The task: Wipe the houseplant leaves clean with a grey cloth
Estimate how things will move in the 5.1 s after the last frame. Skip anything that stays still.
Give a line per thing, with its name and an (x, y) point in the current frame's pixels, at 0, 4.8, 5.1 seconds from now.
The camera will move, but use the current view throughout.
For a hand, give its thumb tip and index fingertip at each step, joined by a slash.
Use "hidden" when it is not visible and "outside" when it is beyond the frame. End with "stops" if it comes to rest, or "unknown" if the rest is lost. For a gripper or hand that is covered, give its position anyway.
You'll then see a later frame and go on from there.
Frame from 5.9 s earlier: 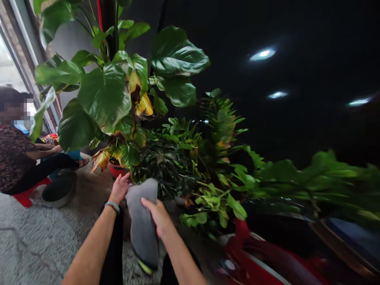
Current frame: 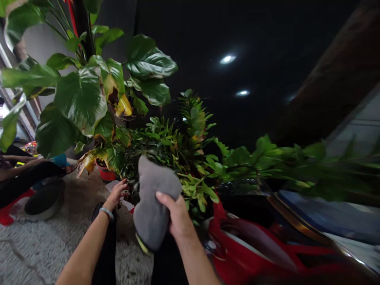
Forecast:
grey cloth: (154, 201) (153, 185) (148, 209)
left hand: (127, 185)/(128, 180) (128, 185)/(127, 188) (126, 186)/(126, 189)
right hand: (155, 191)/(156, 188) (154, 179)/(155, 178) (152, 198)/(154, 199)

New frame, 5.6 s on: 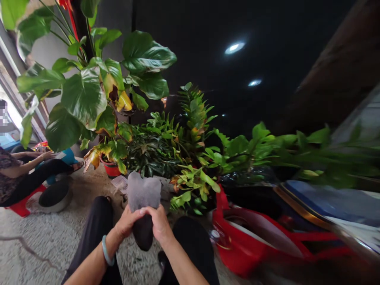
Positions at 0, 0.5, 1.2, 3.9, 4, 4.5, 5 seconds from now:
grey cloth: (143, 206) (144, 189) (146, 162) (150, 186) (141, 160) (130, 184) (128, 205)
right hand: (143, 208)/(144, 204) (164, 180)/(165, 183) (162, 176)/(162, 179) unknown

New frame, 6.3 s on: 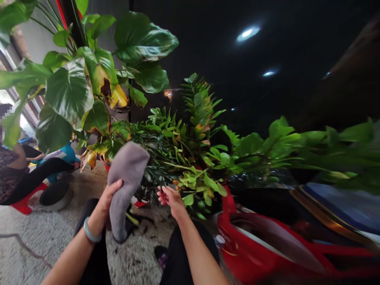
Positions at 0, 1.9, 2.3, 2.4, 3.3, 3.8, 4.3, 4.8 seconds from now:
grey cloth: (125, 186) (148, 157) (148, 196) (150, 171) (136, 215) (127, 191) (114, 169) (116, 164)
left hand: (120, 175)/(124, 176) (148, 165)/(147, 160) (151, 198)/(151, 192) (151, 173)/(151, 168) (141, 210)/(140, 206) (130, 184)/(129, 182) (116, 164)/(116, 165) (118, 165)/(115, 163)
right hand: (161, 187)/(159, 188) (163, 188)/(162, 190) (166, 189)/(165, 192) (165, 189)/(164, 191) (162, 187)/(161, 190) stops

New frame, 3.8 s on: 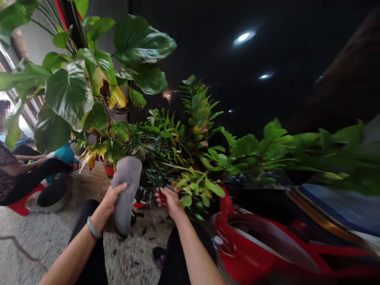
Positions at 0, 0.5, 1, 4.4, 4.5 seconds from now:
grey cloth: (125, 192) (113, 170) (115, 165) (143, 212) (135, 214)
left hand: (129, 185)/(127, 183) (114, 165)/(114, 166) (116, 166)/(113, 164) (150, 210)/(148, 205) (140, 217)/(140, 213)

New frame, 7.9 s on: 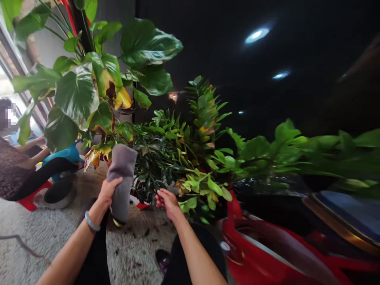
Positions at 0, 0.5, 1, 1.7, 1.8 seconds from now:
grey cloth: (122, 181) (120, 169) (123, 168) (126, 166) (135, 164)
left hand: (124, 180)/(121, 181) (122, 171)/(119, 167) unknown

